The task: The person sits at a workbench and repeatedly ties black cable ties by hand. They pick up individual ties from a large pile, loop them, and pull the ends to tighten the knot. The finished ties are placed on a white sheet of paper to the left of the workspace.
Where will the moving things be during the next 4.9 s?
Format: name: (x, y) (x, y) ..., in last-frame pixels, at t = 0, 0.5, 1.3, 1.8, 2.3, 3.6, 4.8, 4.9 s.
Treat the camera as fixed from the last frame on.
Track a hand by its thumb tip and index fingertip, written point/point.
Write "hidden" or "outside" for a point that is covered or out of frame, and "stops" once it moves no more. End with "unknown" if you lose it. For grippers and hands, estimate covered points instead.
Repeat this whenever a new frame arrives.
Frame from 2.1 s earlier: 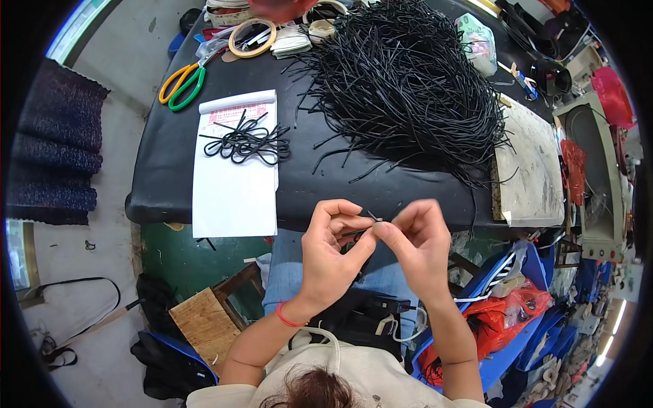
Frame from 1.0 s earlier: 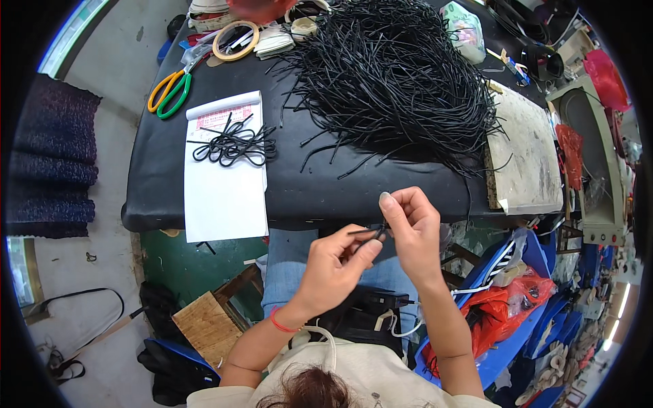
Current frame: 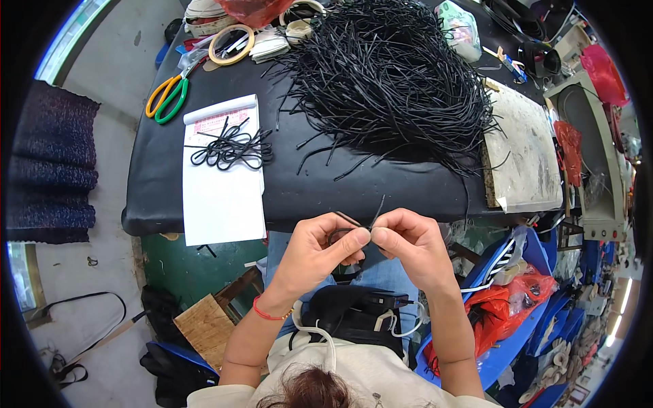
black cord tie: hidden hidden hidden hidden hidden (382, 157) (335, 203) (338, 211)
left hand: (364, 233)/(363, 235) (369, 223)/(368, 228) (367, 234)/(369, 234) (359, 225)/(367, 232) (338, 220)/(359, 227) (343, 185)/(343, 154) (337, 201)/(347, 196) (336, 201)/(347, 198)
right hand: (378, 231)/(373, 231) (382, 230)/(376, 219) (379, 215)/(374, 226) (416, 200)/(382, 212) (384, 218)/(372, 216) (420, 166)/(414, 156) (386, 222)/(384, 205) (388, 221)/(386, 206)

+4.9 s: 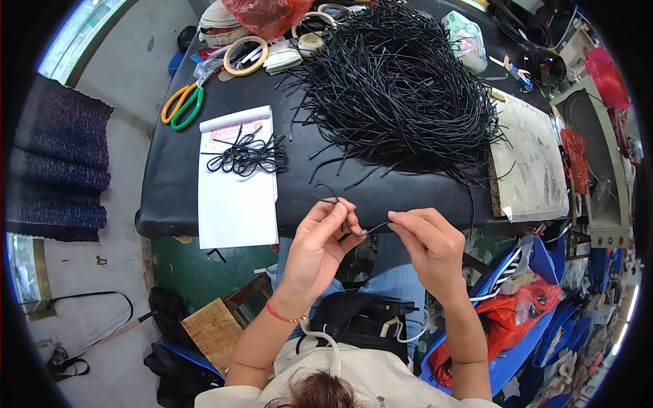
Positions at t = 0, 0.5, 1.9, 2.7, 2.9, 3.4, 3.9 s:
black cord tie: (348, 219) (370, 226) (365, 242) (376, 251) (379, 246) (388, 242) (389, 235)
left hand: (346, 209)/(357, 207) (363, 232)/(364, 233) (373, 251)/(362, 221) (382, 252)/(381, 257) (384, 252)/(385, 251) (388, 255)/(388, 247) (387, 246)/(386, 242)
right hand: (395, 230)/(394, 215) (405, 237)/(400, 225) (378, 234)/(380, 226) (390, 224)/(390, 232) (392, 220)/(392, 230) (397, 223)/(398, 232) (400, 209)/(395, 225)

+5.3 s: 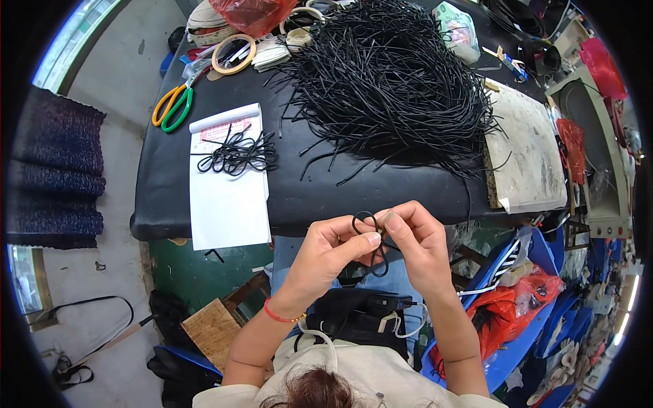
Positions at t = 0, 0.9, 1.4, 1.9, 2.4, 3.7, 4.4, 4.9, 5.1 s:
left hand: (373, 235)/(379, 237) (379, 243)/(379, 241) (377, 249)/(375, 242) (371, 239)/(373, 248) (353, 228)/(363, 240) (336, 165)/(337, 129) (443, 280)/(441, 272) (442, 308)/(438, 307) (419, 283)/(418, 281)
right hand: (393, 217)/(382, 220) (384, 224)/(381, 231) (391, 211)/(389, 226) (380, 238)/(378, 234) (387, 229)/(373, 226) (430, 145)/(434, 136) (566, 282)/(573, 277) (572, 338)/(588, 328) (434, 297)/(440, 272)

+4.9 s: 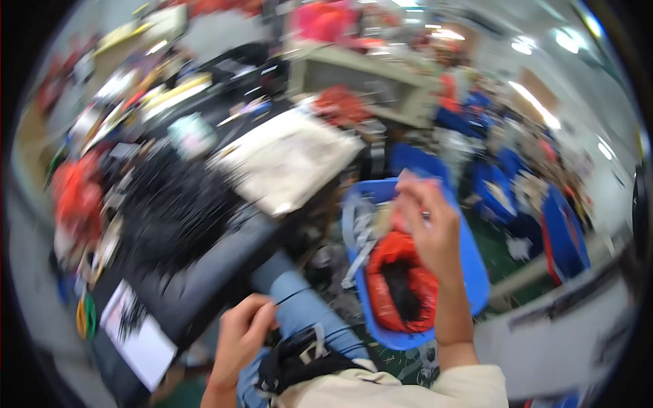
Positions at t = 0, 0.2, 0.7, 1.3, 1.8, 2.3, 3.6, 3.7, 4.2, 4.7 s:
black cord tie: hidden hidden (194, 288) (210, 302) (206, 309) (211, 313) (213, 305) (209, 311) (227, 312) (223, 316)
left hand: (272, 306)/(276, 308) (235, 305)/(242, 306) (201, 306)/(209, 301) (209, 307)/(213, 303) (207, 314)/(215, 310) (210, 320)/(213, 315) (216, 318)/(202, 308) (217, 320)/(202, 309) (228, 317)/(229, 315) (226, 315)/(231, 317)
right hand: (403, 209)/(411, 186) (247, 304)/(235, 290) (213, 285)/(202, 276) (218, 304)/(208, 296) (222, 304)/(208, 298) (233, 305)/(218, 302) (216, 307)/(220, 300) (217, 313)/(216, 304) (215, 296)/(223, 300) (215, 298)/(227, 305)

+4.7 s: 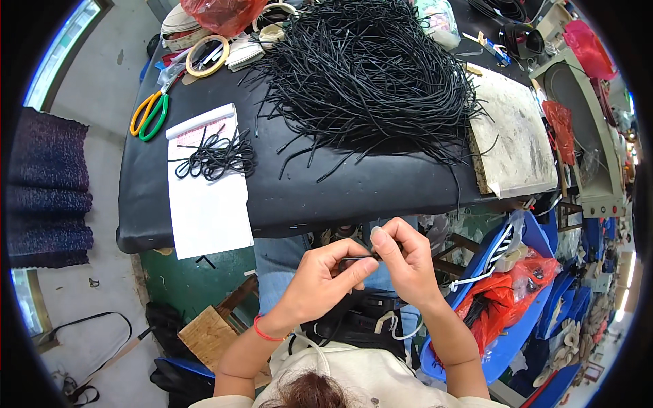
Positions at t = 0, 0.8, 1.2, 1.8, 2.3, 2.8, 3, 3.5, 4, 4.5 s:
black cord tie: (365, 257) (357, 236) (350, 226) (364, 255) (363, 246) (376, 242) (365, 238) (365, 226) (352, 227) hidden
left hand: (372, 262)/(371, 263) (354, 243)/(355, 244) (346, 226)/(355, 215) (359, 254)/(365, 253) (358, 249)/(362, 253) (371, 255)/(368, 245) (357, 244)/(362, 240) (349, 231)/(347, 228) (345, 232)/(350, 223) (348, 225)/(349, 221)
right hand: (376, 232)/(378, 248) (369, 245)/(362, 240) (368, 244)/(363, 239) (376, 216)/(363, 227) (373, 229)/(372, 241) (378, 209)/(387, 233) (373, 214)/(380, 233) (360, 227)/(361, 228) (367, 232)/(360, 230) (362, 234)/(359, 228)

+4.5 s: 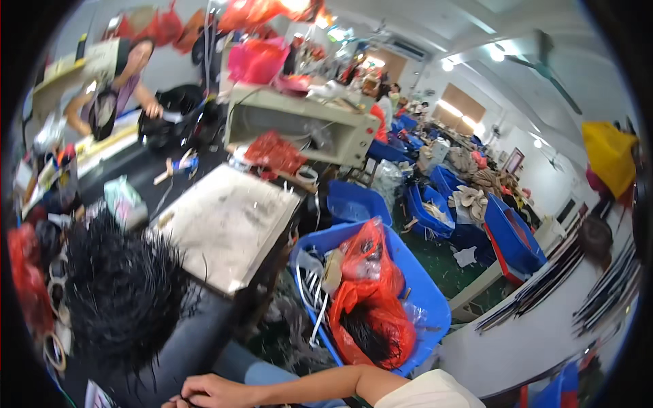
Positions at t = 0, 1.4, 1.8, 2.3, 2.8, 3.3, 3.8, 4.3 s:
black cord tie: hidden (181, 401) outside hidden hidden hidden hidden hidden
black cord tie: hidden hidden hidden hidden (136, 374) (178, 396) (158, 395) (159, 395)
left hand: (182, 403)/(184, 399) (179, 406)/(178, 399) outside (124, 407)/(109, 403) (145, 396)/(130, 384) outside/(194, 403) (166, 402)/(171, 393) (169, 406)/(171, 398)
right hand: (194, 400)/(191, 398) (186, 399)/(183, 398) (167, 375)/(160, 367) (133, 319)/(131, 313) (155, 370)/(137, 369) (167, 357)/(156, 352) (175, 393)/(163, 388) (182, 397)/(167, 394)

